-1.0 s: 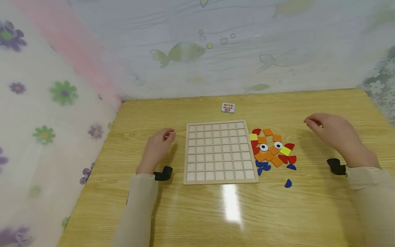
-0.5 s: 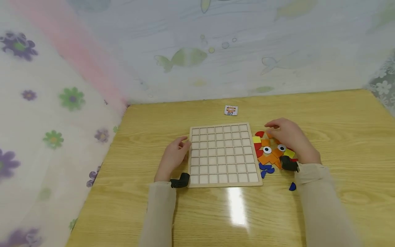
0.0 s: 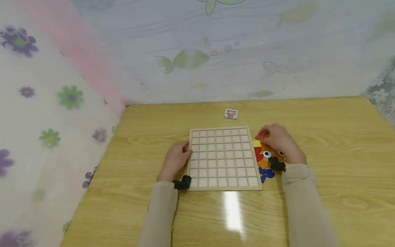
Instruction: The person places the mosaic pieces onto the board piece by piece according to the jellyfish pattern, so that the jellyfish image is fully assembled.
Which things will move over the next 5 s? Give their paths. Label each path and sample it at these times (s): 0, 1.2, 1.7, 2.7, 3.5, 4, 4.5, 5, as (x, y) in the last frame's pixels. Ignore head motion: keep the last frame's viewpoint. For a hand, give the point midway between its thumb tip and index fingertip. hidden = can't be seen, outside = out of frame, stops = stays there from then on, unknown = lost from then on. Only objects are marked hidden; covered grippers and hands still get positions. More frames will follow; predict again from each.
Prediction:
red quarter-circle tile: (260, 137) (227, 136) (211, 139) (203, 142) stops
right hand: (259, 137) (224, 133) (211, 136) (202, 139) (219, 140) (242, 135) (262, 133) (266, 138)

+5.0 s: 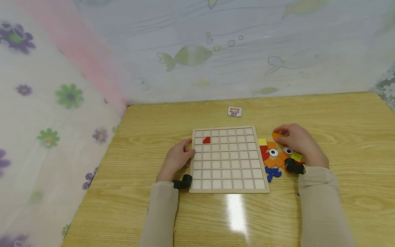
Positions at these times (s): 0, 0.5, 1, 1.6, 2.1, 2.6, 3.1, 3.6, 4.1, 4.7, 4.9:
orange square tile: (276, 136) (274, 134) (259, 133) (241, 135) (227, 138) (217, 139) stops
right hand: (272, 136) (270, 132) (255, 130) (237, 132) (224, 135) (216, 137) (213, 138) (213, 137) (222, 139) (243, 138) (251, 137)

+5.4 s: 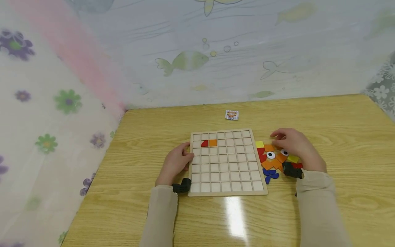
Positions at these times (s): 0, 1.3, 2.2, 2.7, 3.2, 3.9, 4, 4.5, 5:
orange square tile: hidden (274, 135) (238, 138) (225, 140) (222, 141) stops
right hand: (269, 140) (269, 135) (235, 135) (223, 138) (221, 138) (221, 139) (223, 139) (236, 139) (257, 136)

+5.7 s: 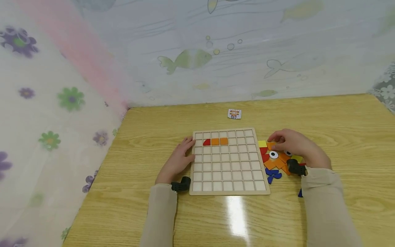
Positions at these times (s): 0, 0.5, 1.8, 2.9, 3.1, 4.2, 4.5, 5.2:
orange square tile: (271, 145) (272, 144) (247, 136) (232, 140) stops
right hand: (268, 145) (268, 144) (244, 133) (231, 138) (231, 139) (238, 141) (248, 144) (263, 148)

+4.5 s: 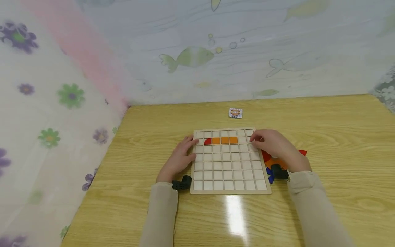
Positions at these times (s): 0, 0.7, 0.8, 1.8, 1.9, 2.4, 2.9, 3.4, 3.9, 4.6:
red quarter-circle tile: hidden (266, 149) (267, 149) (272, 141) (272, 141) (275, 137) (271, 132) (254, 138) (247, 137) (242, 139)
right hand: (249, 143) (265, 147) (265, 146) (268, 143) (268, 142) (269, 140) (264, 135) (249, 138) (243, 136) (238, 137)

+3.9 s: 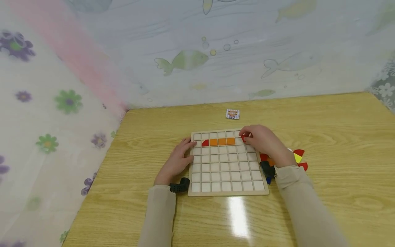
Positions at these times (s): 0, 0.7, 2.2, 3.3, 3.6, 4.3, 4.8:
right hand: (240, 137) (235, 138) (248, 138) (267, 152) (268, 149) (260, 143) (259, 144)

